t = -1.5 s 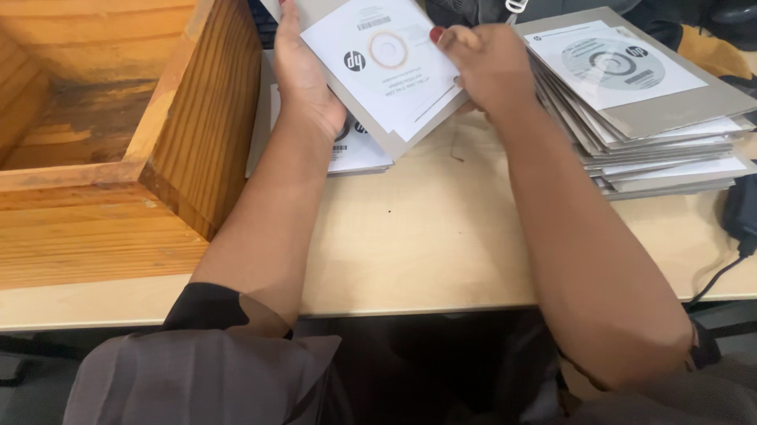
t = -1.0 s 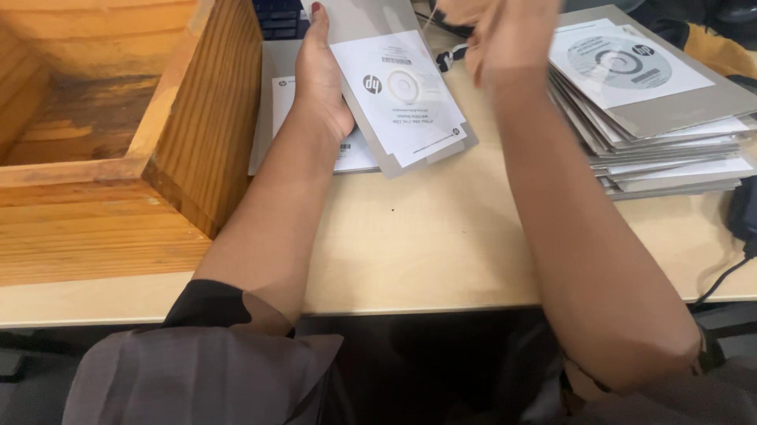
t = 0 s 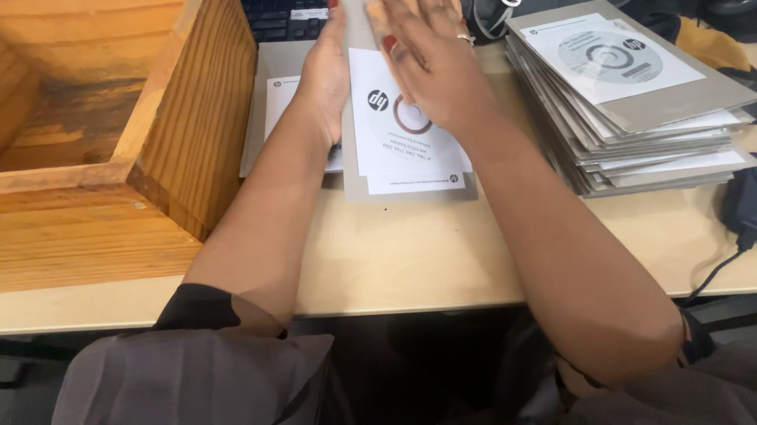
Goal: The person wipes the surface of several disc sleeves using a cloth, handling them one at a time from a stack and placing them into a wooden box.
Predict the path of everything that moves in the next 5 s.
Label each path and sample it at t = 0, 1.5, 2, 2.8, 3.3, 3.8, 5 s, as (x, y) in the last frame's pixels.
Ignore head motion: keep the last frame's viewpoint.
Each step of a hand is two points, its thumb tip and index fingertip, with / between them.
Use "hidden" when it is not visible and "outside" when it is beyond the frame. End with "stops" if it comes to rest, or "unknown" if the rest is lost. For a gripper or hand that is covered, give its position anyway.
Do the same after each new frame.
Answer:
HP disc sleeve with grey card backing: (405, 94) (375, 64) (410, 86) (356, 53) (342, 50) (344, 39) (356, 44)
small orange cloth: (384, 24) (396, 46) (438, 45) (389, 44) (366, 50) (344, 63) (350, 83)
left hand: (334, 2)/(382, 26) outside outside/(390, 11) (247, 17)/(284, 13) (241, 19)/(281, 14) (242, 6)/outside (265, 16)/(315, 6)
right hand: (397, 48)/outside (403, 48)/(405, 1) (448, 12)/outside (392, 62)/(398, 18) (367, 82)/(365, 38) (343, 91)/(329, 70) (344, 104)/(325, 61)

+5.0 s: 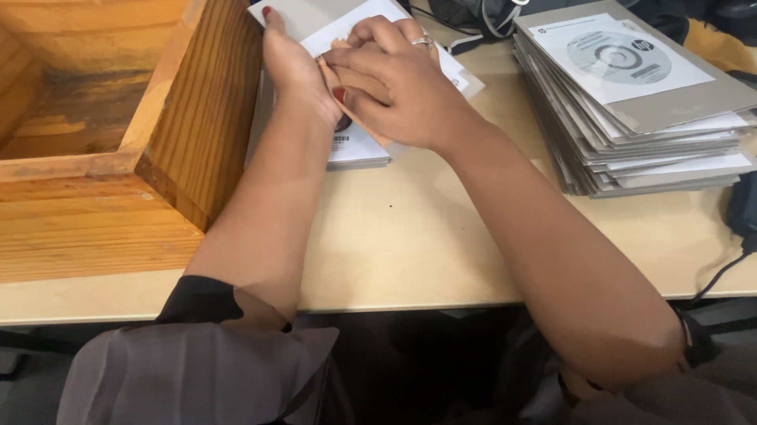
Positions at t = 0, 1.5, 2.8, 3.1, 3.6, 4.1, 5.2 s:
HP disc sleeve with grey card backing: (361, 41) (380, 48) (407, 93) (418, 88) (362, 47) (349, 41) (410, 20)
small orange cloth: (355, 80) (456, 15) (363, 33) (404, 15) (398, 30) (362, 37) hidden
left hand: (270, 12)/(320, 3) outside/(353, 1) outside/(401, 16) (366, 3)/(409, 27) (269, 16)/(315, 9) (260, 21)/(309, 3) outside
right hand: (348, 101)/(330, 58) (448, 17)/(455, 3) (372, 59)/(364, 10) (415, 31)/outside (403, 50)/(399, 11) (353, 99)/(329, 64) outside

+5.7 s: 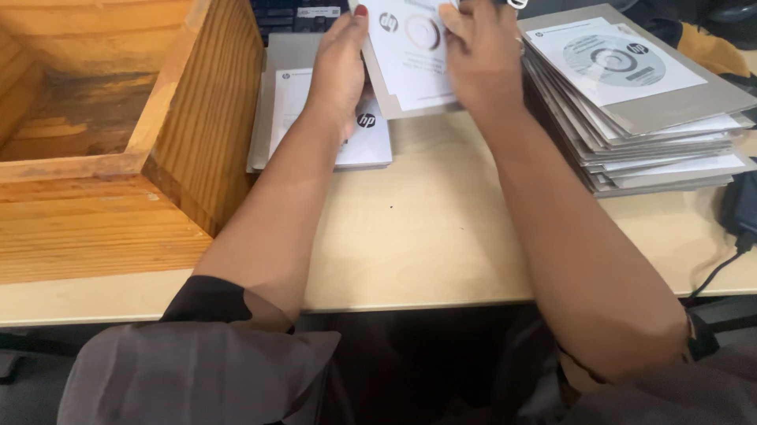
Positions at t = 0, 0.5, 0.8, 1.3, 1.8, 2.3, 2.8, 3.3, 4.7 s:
HP disc sleeve with grey card backing: (416, 35) (422, 88) (435, 100) (433, 95) (442, 87) (436, 97) (434, 102) (432, 106) (368, 34)
small orange cloth: (450, 17) (399, 33) (427, 42) (423, 132) (410, 127) (441, 72) (442, 22) (422, 24) (380, 69)
left hand: (358, 11)/(380, 13) (390, 41)/(402, 51) (404, 51)/(422, 51) (367, 11)/(401, 48) (365, 1)/(401, 38) (408, 61)/(416, 53) (411, 65)/(421, 59) (405, 71)/(412, 71) (325, 30)/(329, 16)
right hand: (454, 33)/(462, 6) (415, 58)/(397, 15) (441, 41)/(436, 22) (390, 104)/(380, 94) (385, 91)/(378, 82) (450, 41)/(446, 32) (429, 52)/(428, 17) (422, 63)/(403, 24) (383, 78)/(369, 52)

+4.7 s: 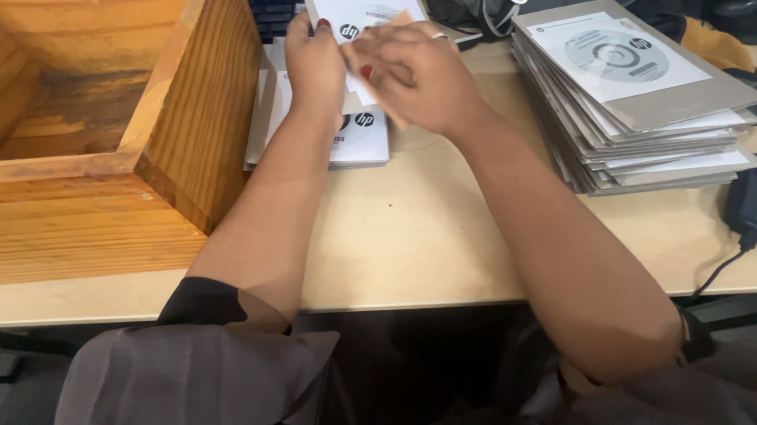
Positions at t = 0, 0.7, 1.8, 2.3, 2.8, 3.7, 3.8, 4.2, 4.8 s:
HP disc sleeve with grey card backing: (367, 29) (420, 60) (420, 67) (413, 70) (371, 31) (415, 29) (421, 29) (406, 27) (354, 18)
small orange cloth: (378, 65) (479, 40) (463, 38) (379, 37) (375, 77) (446, 96) (452, 97) (474, 103) (384, 65)
left hand: (323, 26)/(327, 11) (369, 25)/(383, 6) (375, 27)/(391, 10) (366, 24)/(388, 14) (316, 20)/(328, 6) outside/(314, 0) outside/(328, 5) outside outside
right hand: (381, 74)/(367, 48) (483, 13)/(466, 13) (467, 38)/(467, 35) (385, 64)/(376, 33) (355, 123)/(346, 61) unknown

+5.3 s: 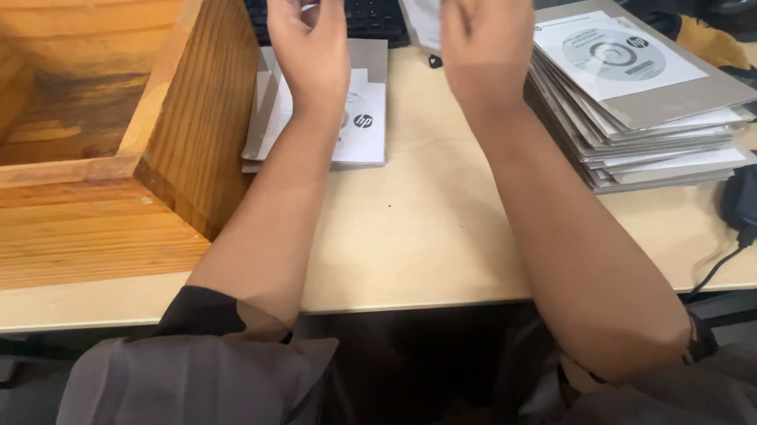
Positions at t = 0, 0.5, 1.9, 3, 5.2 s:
HP disc sleeve with grey card backing: (426, 21) (383, 62) (322, 94) (304, 98) (304, 98)
HP disc sleeve with grey card backing: (620, 59) (620, 59) (620, 59) (628, 54) (376, 37)
small orange cloth: (415, 99) (437, 123) (468, 122) (610, 68) (425, 41)
left hand: outside outside (394, 112)/(408, 95) (396, 94)/(394, 68) outside/(323, 5)
right hand: outside/(465, 8) (418, 40)/(414, 58) (457, 78)/(439, 66) (539, 49)/(551, 36) outside

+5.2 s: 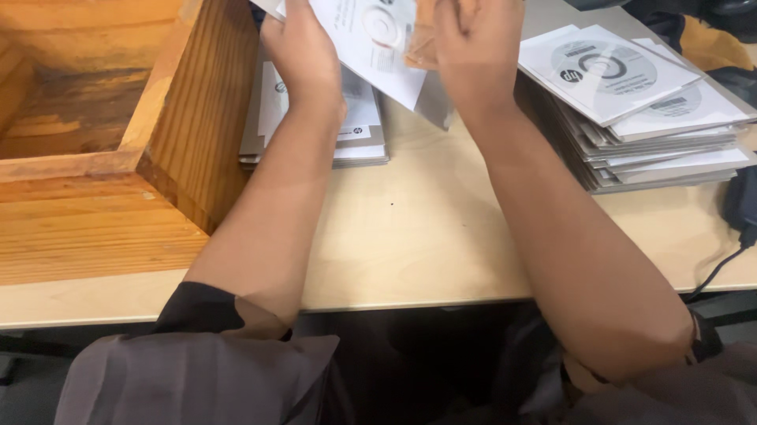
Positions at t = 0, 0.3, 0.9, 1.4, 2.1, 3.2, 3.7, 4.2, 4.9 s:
HP disc sleeve with grey card backing: (376, 33) (374, 43) (383, 49) (393, 60) (401, 68) (420, 89) (413, 97) stops
small orange cloth: (426, 38) (422, 58) (437, 59) (464, 50) (479, 49) (398, 50) (400, 46) (403, 42) (377, 66)
left hand: outside/(322, 1) outside outside/(342, 2) outside/(355, 8) outside/(363, 11) outside/(372, 10) outside/(390, 2) outside outside
right hand: outside (435, 52)/(424, 2) (453, 59)/(456, 2) (483, 40)/outside (506, 31)/outside (410, 40)/(392, 3) (372, 47)/outside (401, 25)/outside (376, 54)/(372, 13)

